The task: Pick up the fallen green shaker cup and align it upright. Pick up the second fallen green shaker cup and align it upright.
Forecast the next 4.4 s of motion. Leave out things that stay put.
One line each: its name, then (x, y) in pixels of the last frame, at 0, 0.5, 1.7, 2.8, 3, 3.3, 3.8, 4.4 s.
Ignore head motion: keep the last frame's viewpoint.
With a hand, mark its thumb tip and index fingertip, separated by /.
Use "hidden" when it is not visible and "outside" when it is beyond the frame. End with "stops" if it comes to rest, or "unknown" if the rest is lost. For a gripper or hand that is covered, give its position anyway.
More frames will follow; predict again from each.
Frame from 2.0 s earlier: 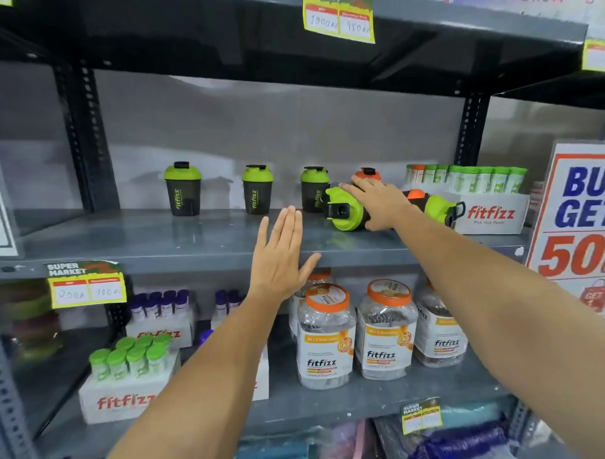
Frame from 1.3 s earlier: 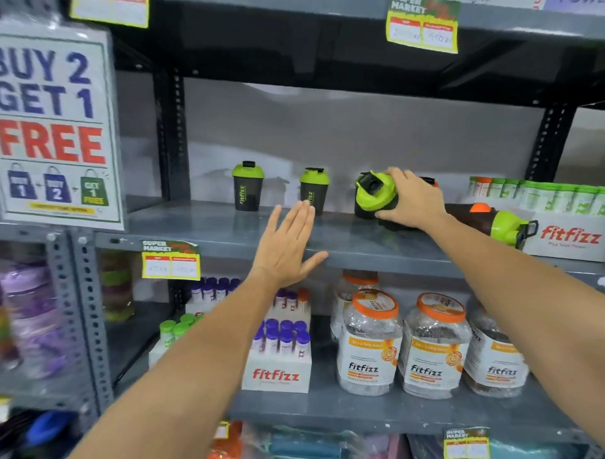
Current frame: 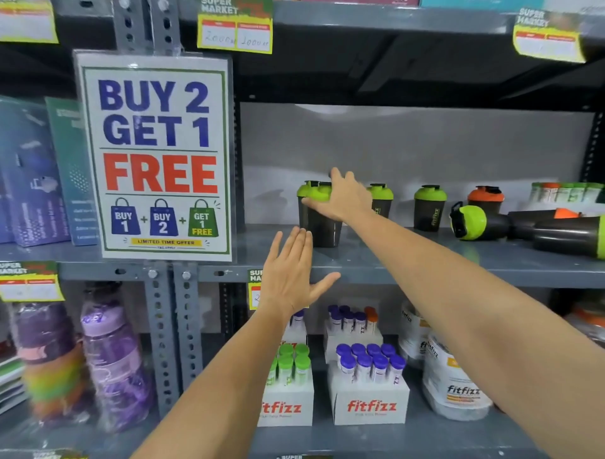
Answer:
green-lidded black shaker cup: (481, 223) (481, 223) (481, 223) (497, 222) (492, 223) (489, 223) (442, 203) (400, 214)
left hand: (336, 268)/(303, 238) (335, 269)/(302, 238) (336, 268)/(303, 240) (474, 269)/(439, 241) (473, 268)/(440, 241) (476, 266)/(436, 240) (436, 259)/(396, 236) (397, 258)/(356, 238)
right hand: (301, 197)/(333, 175) (308, 196)/(322, 184) (309, 203)/(317, 182) (504, 227)/(509, 206) (492, 233)/(494, 202) (485, 243)/(477, 208) (422, 210)/(437, 194) (382, 200)/(409, 202)

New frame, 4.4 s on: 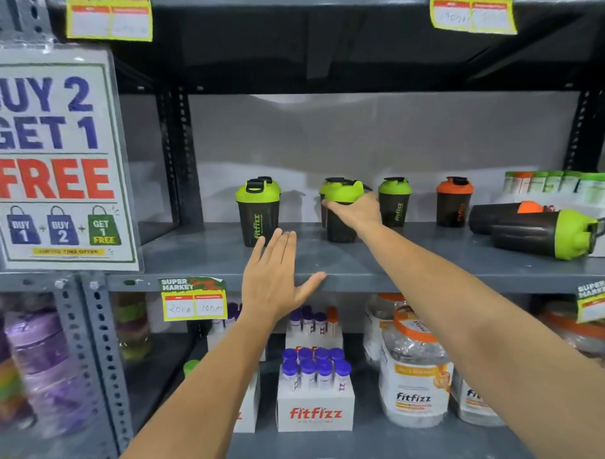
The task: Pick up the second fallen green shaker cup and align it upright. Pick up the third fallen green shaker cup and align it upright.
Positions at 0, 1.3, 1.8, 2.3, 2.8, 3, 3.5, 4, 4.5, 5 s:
green-lidded black shaker cup: (548, 235) (548, 235) (548, 235) (531, 236) (448, 207) (420, 210) stops
left hand: (319, 264)/(286, 240) (320, 264)/(285, 243) (351, 256)/(316, 233) (451, 267)/(404, 241) (446, 272)/(396, 245) (446, 273)/(394, 246) (435, 276)/(385, 249) stops
right hand: (319, 198)/(357, 198) (326, 194)/(338, 185) (386, 200)/(406, 189) (540, 249)/(541, 220) (479, 224)/(462, 201) (434, 207)/(419, 203) (430, 219)/(400, 178) (407, 200)/(420, 178) (409, 201)/(424, 185) (413, 203)/(421, 173)

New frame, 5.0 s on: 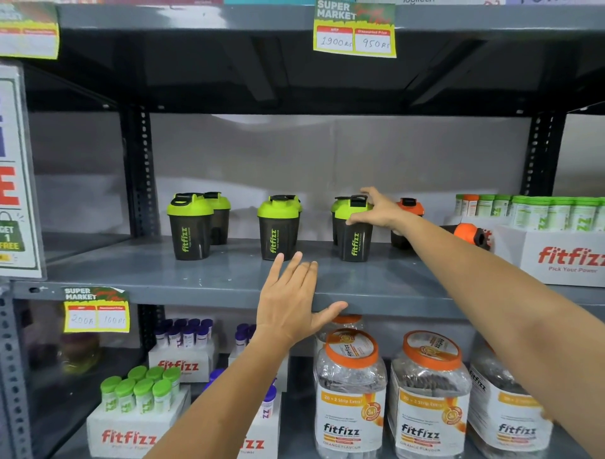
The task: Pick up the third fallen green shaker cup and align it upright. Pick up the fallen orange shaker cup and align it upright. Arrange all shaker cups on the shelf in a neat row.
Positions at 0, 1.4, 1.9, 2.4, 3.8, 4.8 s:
orange-lidded black shaker cup: (459, 235) (428, 235) (429, 234) (429, 234) (433, 231) (427, 231)
left hand: (341, 297)/(307, 270) (417, 300)/(371, 257) (416, 300)/(369, 267) (419, 301)/(369, 267) (405, 257)/(392, 256) (415, 259)/(419, 261)
right hand: (345, 221)/(360, 192) (446, 226)/(429, 228) (409, 216)/(426, 190) (412, 222)/(427, 203) (443, 227)/(451, 224) (445, 237)/(435, 247)

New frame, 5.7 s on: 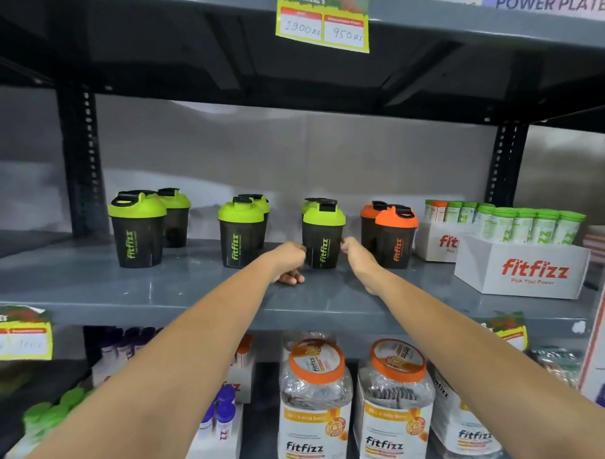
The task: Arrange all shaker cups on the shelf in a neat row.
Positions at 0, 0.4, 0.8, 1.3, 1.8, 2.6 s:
left hand: (294, 258)/(304, 248) (293, 264)/(300, 261) (226, 259)/(213, 241) (238, 251)/(231, 240) (135, 274)/(117, 278) (148, 251)/(135, 237)
right hand: (341, 243)/(335, 249) (348, 245)/(338, 256) (269, 234)/(262, 245) (261, 234)/(258, 241) (220, 240)/(210, 254) (170, 233)/(166, 240)

